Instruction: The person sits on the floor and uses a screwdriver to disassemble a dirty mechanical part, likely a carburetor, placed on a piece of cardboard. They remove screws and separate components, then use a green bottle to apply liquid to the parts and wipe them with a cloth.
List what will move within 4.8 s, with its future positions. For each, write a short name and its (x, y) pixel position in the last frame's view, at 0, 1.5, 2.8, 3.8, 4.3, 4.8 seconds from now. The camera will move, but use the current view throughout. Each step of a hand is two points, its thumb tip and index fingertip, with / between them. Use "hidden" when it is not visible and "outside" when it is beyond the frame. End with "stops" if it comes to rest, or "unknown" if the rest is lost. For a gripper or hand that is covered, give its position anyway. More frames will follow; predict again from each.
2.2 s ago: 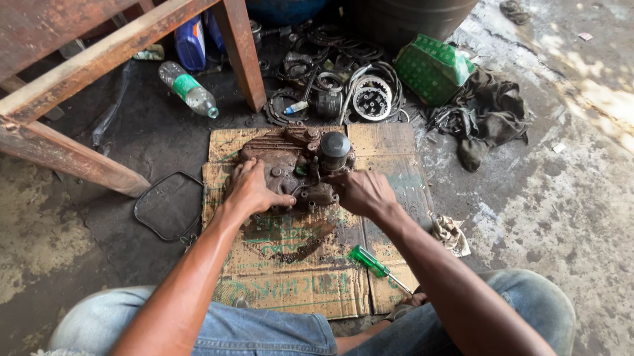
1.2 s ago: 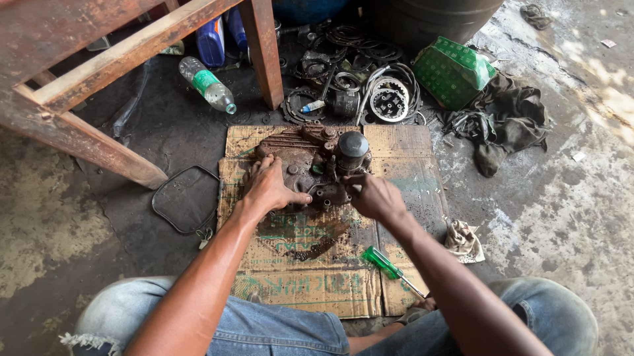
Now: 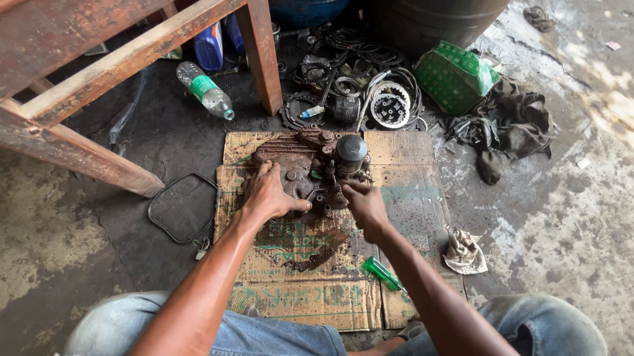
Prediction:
right hand: (348, 187)/(344, 183) (349, 190)/(344, 183) (349, 192)/(345, 187) (355, 195)/(338, 187) (362, 183)/(360, 189) (360, 184)/(367, 194)

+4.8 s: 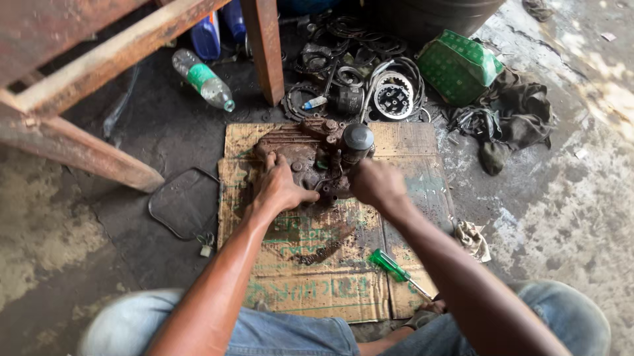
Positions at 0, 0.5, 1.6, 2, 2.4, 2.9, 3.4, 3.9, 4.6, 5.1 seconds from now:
dirty brown engine part with black cap: (316, 164) (312, 161) (319, 169) (303, 204) (313, 221) stops
green-handled screwdriver: (399, 273) (399, 273) (400, 220) (429, 169) (421, 186) (383, 164) (369, 177) (371, 171) (360, 188) (382, 164)
silver hacksaw blade piece: hidden (385, 186) (434, 231) stops
left hand: (320, 199)/(275, 156) (322, 187)/(303, 148) (364, 160)/(350, 129) (347, 147)/(327, 143) (363, 141)/(336, 147) (354, 133)/(337, 144) stops
right hand: (369, 178)/(376, 187) (388, 197)/(382, 188) (393, 192)/(383, 179) (444, 148)/(431, 144) (448, 140)/(433, 152) (397, 131)/(393, 147) (397, 140)/(393, 153) (389, 136)/(396, 154) (384, 146)/(381, 150) (386, 143)/(390, 154)

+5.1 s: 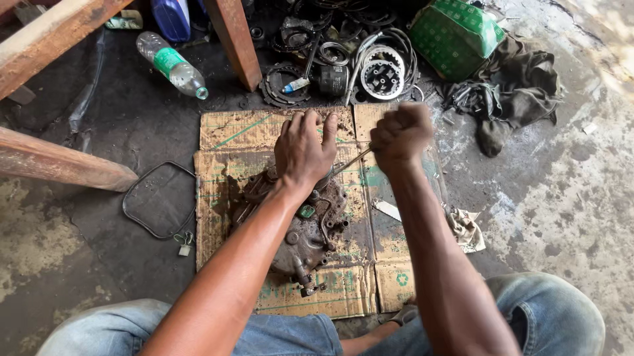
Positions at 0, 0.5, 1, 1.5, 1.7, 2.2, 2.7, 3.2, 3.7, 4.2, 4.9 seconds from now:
green-handled screwdriver: (369, 151) (353, 166) (356, 172) (359, 176) (361, 173) (360, 160) (366, 152) (371, 159) (376, 159) (384, 170) (354, 186)
left hand: (332, 117)/(319, 131) (331, 112)/(321, 129) (333, 115)/(319, 128) (336, 117)/(319, 131) (336, 116)/(320, 130) (336, 116)/(320, 132) (334, 116)/(322, 121) (337, 117)/(323, 122) (341, 113)/(322, 111) stops
right hand: (376, 126)/(380, 138) (375, 121)/(381, 138) (377, 135)/(380, 150) (375, 139)/(374, 137) (386, 120)/(378, 119) (387, 124)/(378, 134) (390, 120)/(375, 129) (396, 126)/(380, 139) (409, 126)/(398, 128) (418, 141)/(405, 150) (399, 140)/(386, 150)

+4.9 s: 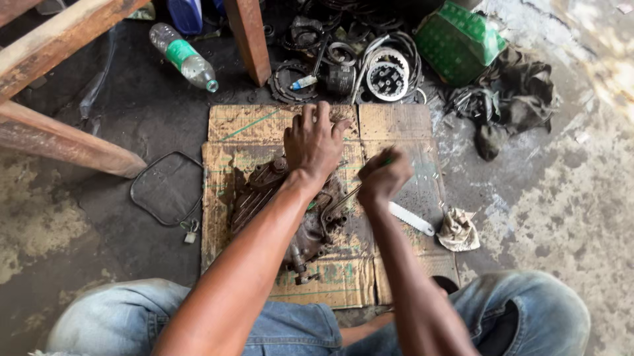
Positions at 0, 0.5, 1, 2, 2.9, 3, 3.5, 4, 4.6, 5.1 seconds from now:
green-handled screwdriver: (361, 185) (353, 191) (383, 158) (376, 168) (363, 190) (347, 202) (367, 182) (342, 202) (382, 134) (342, 164)
left hand: (345, 123)/(327, 115) (338, 128)/(331, 111) (339, 122)/(327, 114) (347, 120)/(331, 116) (352, 119)/(333, 114) (347, 125)/(329, 124) (350, 122)/(331, 125) (345, 124)/(327, 125) (330, 115)/(323, 124) (334, 116)/(323, 120)
right hand: (406, 142)/(393, 151) (404, 137)/(387, 153) (422, 134)/(402, 147) (402, 139)/(393, 154) (394, 152)/(385, 171) (384, 152)/(371, 172) (389, 153)/(380, 171) (367, 145)/(356, 169) (415, 93)/(403, 118) (384, 102)/(372, 124)

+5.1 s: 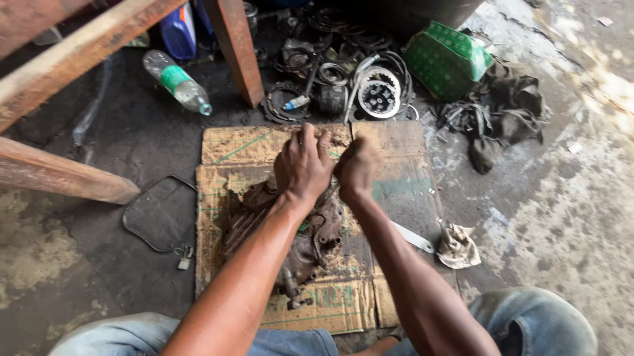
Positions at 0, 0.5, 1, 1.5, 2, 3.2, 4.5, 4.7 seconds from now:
dirty brown engine part with black cap: (292, 231) (292, 230) (292, 229) (293, 227) (290, 227) (288, 225) (284, 222) (284, 221)
green-handled screwdriver: (337, 180) (372, 153) (349, 177) (364, 154) (353, 170) (354, 231) (347, 215) (336, 213)
left hand: (328, 132)/(317, 135) (329, 132)/(318, 138) (334, 130)/(319, 135) (331, 129)/(318, 131) (330, 128)/(317, 137) (342, 141)/(321, 129) (338, 164)/(325, 136) (336, 164)/(324, 135)
right hand: (378, 117)/(367, 139) (397, 115)/(386, 132) (389, 110)/(382, 133) (390, 112)/(378, 131) (387, 119)/(380, 139) (357, 224)/(347, 227) (341, 216)/(334, 207) (336, 231)/(335, 206)

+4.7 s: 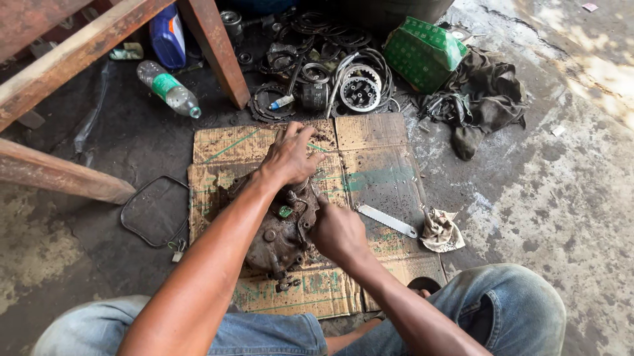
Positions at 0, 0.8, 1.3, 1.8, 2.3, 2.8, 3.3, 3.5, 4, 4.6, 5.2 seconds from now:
green-handled screwdriver: (323, 206) (329, 207) (328, 205) (327, 205) (326, 201) (335, 201) (329, 197) (327, 195) (324, 202) (319, 202) (324, 200)
left hand: (322, 160)/(310, 133) (324, 152)/(308, 137) (325, 158)/(307, 136) (325, 158)/(307, 135) (322, 159)/(307, 135) (325, 157)/(306, 136) (323, 146)/(306, 132) (320, 146)/(305, 139) stops
right hand: (322, 223)/(322, 199) (334, 205)/(320, 200) (333, 201)/(317, 202) (331, 201)/(317, 198) (330, 204)/(322, 192) (330, 200)/(323, 193) (332, 194)/(325, 196) (330, 199)/(327, 205) (327, 211)/(331, 210) (332, 205)/(323, 206) (333, 202)/(325, 197)

